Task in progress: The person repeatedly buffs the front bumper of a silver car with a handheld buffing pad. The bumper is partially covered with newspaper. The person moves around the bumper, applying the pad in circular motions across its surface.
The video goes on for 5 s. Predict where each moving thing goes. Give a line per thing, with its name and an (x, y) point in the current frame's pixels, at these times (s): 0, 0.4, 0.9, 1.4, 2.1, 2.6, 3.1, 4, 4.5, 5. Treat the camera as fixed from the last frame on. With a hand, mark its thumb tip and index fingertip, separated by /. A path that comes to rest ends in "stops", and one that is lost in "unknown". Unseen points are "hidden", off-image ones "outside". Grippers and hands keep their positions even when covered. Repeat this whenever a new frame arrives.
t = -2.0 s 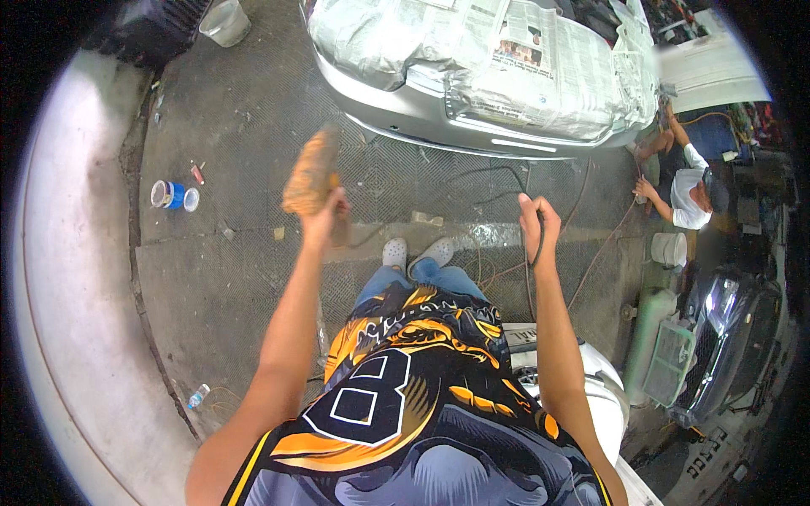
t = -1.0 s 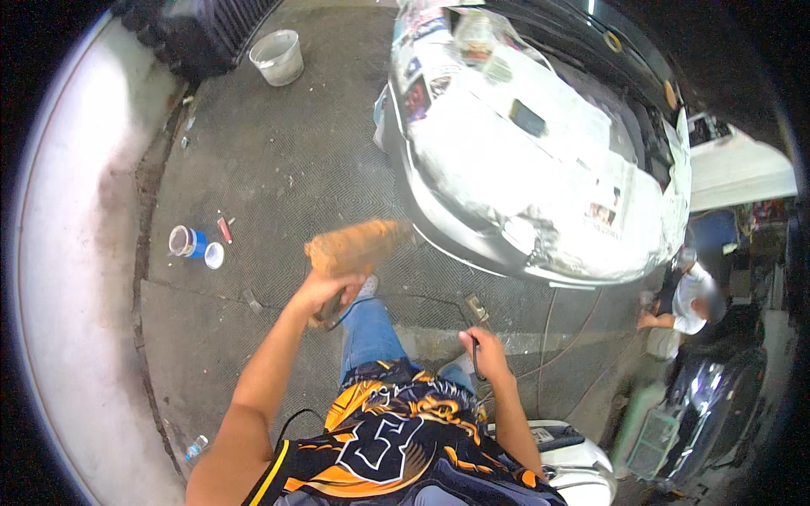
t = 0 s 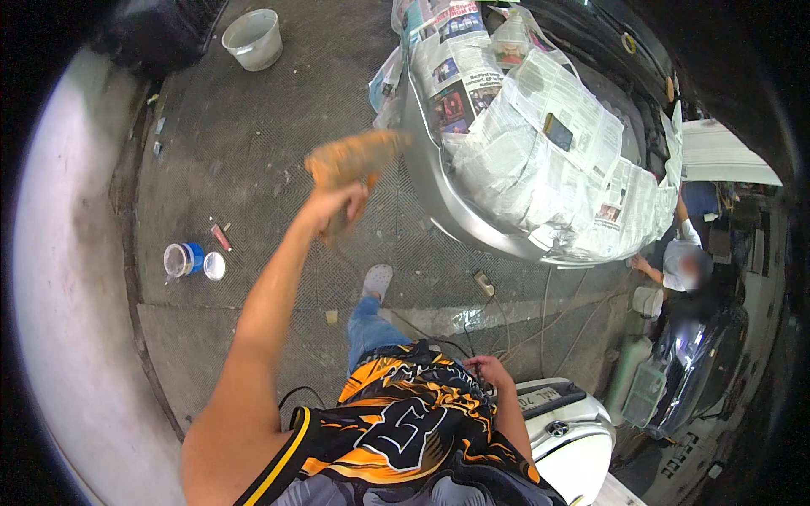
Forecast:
orange heat gun: (352, 161) (320, 120) (393, 265) (325, 233) (345, 259) (419, 344) (439, 326) (338, 233) (322, 170) (406, 270)
black power cord: (430, 339) (424, 301) (442, 336) (426, 329) (433, 340) (465, 367) (448, 355) (414, 348) (417, 334) (415, 360)
left hand: (363, 196)/(358, 201) (339, 139)/(334, 145) (391, 275)/(390, 264) (343, 257)/(336, 248) (362, 280)/(355, 275) (419, 359)/(415, 357) (449, 341)/(442, 334) (357, 250)/(351, 251) (343, 183)/(340, 188) (401, 286)/(398, 272)
right hand: (479, 368)/(466, 365) (477, 371)/(471, 371) (475, 381)/(469, 375) (468, 386)/(462, 382) (461, 381)/(457, 375) (469, 388)/(468, 382) (455, 381)/(459, 370) (458, 388)/(462, 377) (449, 387)/(454, 381) (437, 382)/(441, 377)

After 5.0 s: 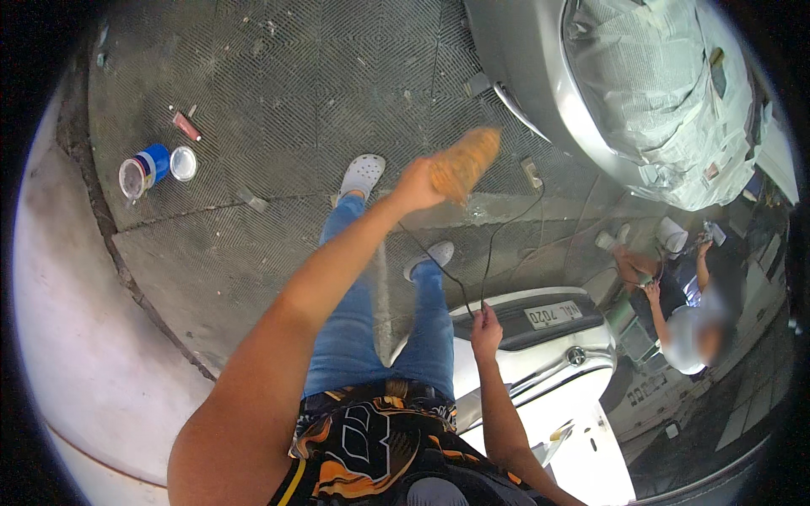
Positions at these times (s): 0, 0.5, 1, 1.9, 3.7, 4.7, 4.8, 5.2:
orange heat gun: (463, 163) (356, 72) (373, 93) (435, 149) (472, 274) (524, 242) (530, 229) (541, 36)
black power cord: (453, 278) (476, 252) (470, 269) (481, 271) (471, 292) (509, 250) (510, 258) (575, 244)
left hand: (454, 186)/(450, 163) (389, 97)/(386, 103) (396, 124)/(390, 124) (440, 186)/(430, 172) (478, 306)/(473, 282) (498, 309)/(487, 297) (500, 297)/(489, 284) (510, 158)/(489, 131)
right hand: (480, 311)/(485, 304) (499, 303)/(502, 296) (504, 301)/(509, 294) (501, 298)/(507, 292) (494, 319)/(497, 310) (513, 295)/(513, 275) (507, 302)/(506, 281) (556, 288)/(552, 267)

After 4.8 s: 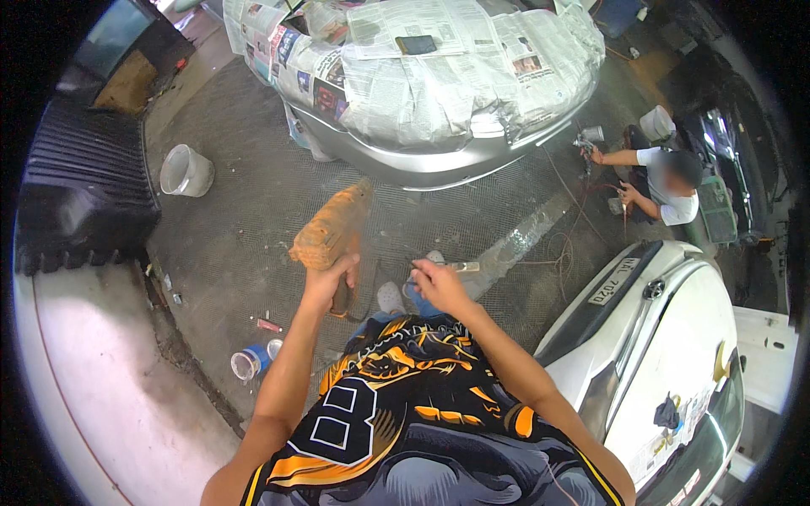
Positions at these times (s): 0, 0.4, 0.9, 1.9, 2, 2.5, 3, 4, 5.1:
orange heat gun: (329, 230) (291, 200) (284, 205) (213, 160) (225, 167) (233, 176) (250, 178) (279, 195) (407, 226)
black power cord: (395, 250) (401, 217) (376, 244) (327, 264) (347, 252) (376, 280) (377, 285) (377, 294) (394, 304)
left hand: (353, 256)/(347, 255) (316, 222)/(309, 222) (300, 233)/(297, 224) (233, 166)/(234, 173) (242, 175)/(242, 179) (253, 192)/(253, 197) (268, 197)/(265, 204) (284, 224)/(281, 217) (407, 249)/(403, 231)
right hand: (417, 271)/(415, 264) (415, 240)/(414, 236) (411, 258)/(420, 253) (395, 299)/(409, 304) (396, 293)/(409, 300) (390, 304)/(406, 310) (384, 311)/(399, 318) (377, 298)/(388, 303) (391, 325)/(400, 331)

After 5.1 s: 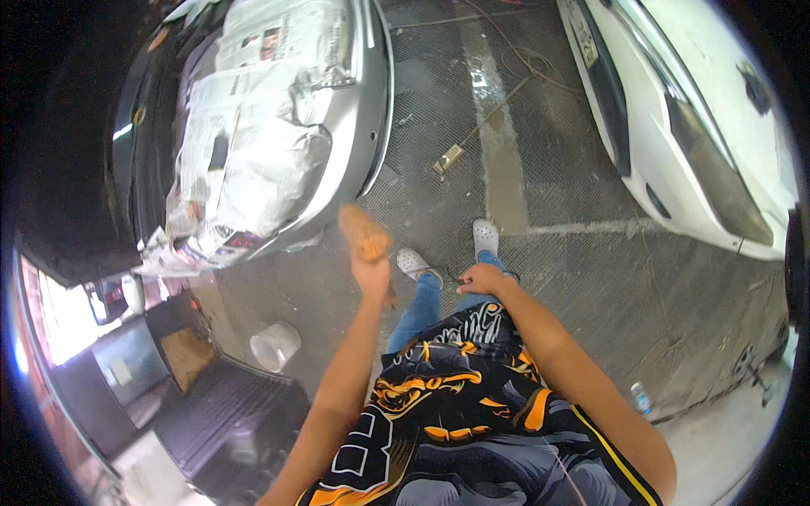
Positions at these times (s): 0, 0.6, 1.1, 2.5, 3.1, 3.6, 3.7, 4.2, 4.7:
orange heat gun: (364, 235) (410, 202) (415, 175) (348, 318) (333, 306) (323, 386) (321, 398) (321, 422) (325, 423)
black power cord: (445, 276) (449, 299) (438, 294) (459, 300) (450, 288) (435, 328) (426, 313) (408, 372) hidden
left hand: (384, 247)/(369, 240) (425, 212)/(408, 206) (425, 190)/(415, 186) (353, 328)/(347, 323) (343, 305)/(342, 306) (332, 384)/(337, 387) (331, 396)/(336, 399) (335, 420)/(339, 422) (339, 422)/(339, 423)
right hand: (461, 293)/(474, 287) (460, 322)/(462, 318) (446, 315)/(450, 311) (469, 309)/(472, 302) (460, 301)/(465, 294) (437, 313)/(437, 305) (436, 316)/(434, 308) (470, 336)/(482, 333) (518, 358)/(521, 356)

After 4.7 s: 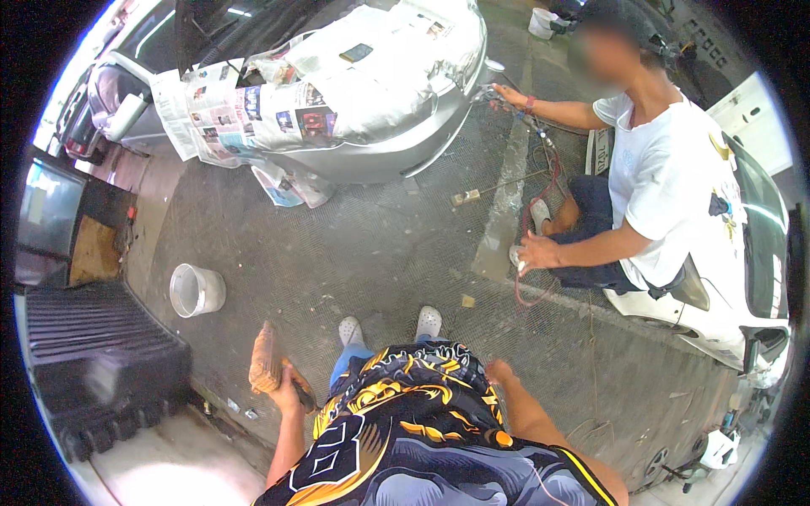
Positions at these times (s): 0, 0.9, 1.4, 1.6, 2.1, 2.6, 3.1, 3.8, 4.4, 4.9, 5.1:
orange heat gun: (266, 362) (243, 360) (251, 361) (255, 362) (264, 364) (261, 364) (257, 362) (234, 360) (229, 358) (232, 343) (234, 340)
black power cord: hidden hidden hidden hidden hidden (331, 336) (314, 337) (292, 339) (313, 335) (325, 332) (330, 330)
left hand: (286, 366)/(284, 370) (262, 367)/(258, 367) (260, 331)/(251, 322) (279, 332)/(270, 323) (284, 371)/(280, 371) (279, 370)/(276, 373) (276, 372)/(272, 373) (245, 374)/(246, 366) (242, 374)/(243, 365) (243, 363)/(245, 353) (244, 361)/(246, 352)
right hand: (482, 378)/(484, 377) outside (200, 263)/(191, 231) (258, 250)/(252, 226) (183, 410)/(166, 408) (381, 297)/(392, 303) (474, 391)/(477, 393) (426, 369)/(428, 365) (412, 367)/(416, 364) (426, 397)/(429, 396) (423, 403)/(426, 402)

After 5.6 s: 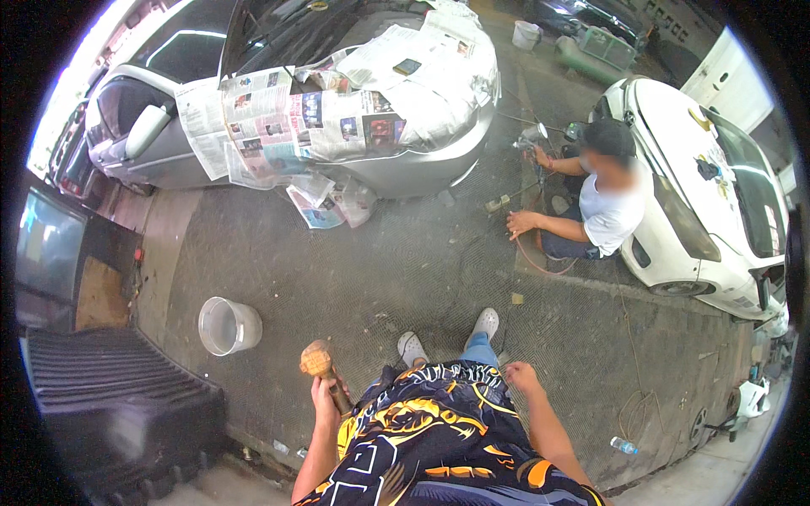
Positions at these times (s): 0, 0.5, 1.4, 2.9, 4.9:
orange heat gun: (316, 361) (318, 369) (316, 369) (319, 367) (319, 379)
black power cord: (443, 323) (417, 331) (446, 318) hidden (438, 327)
left hand: (333, 383)/(332, 372) (336, 388)/(333, 379) (333, 387)/(333, 381) (337, 385)/(336, 380) (335, 390)/(336, 390)

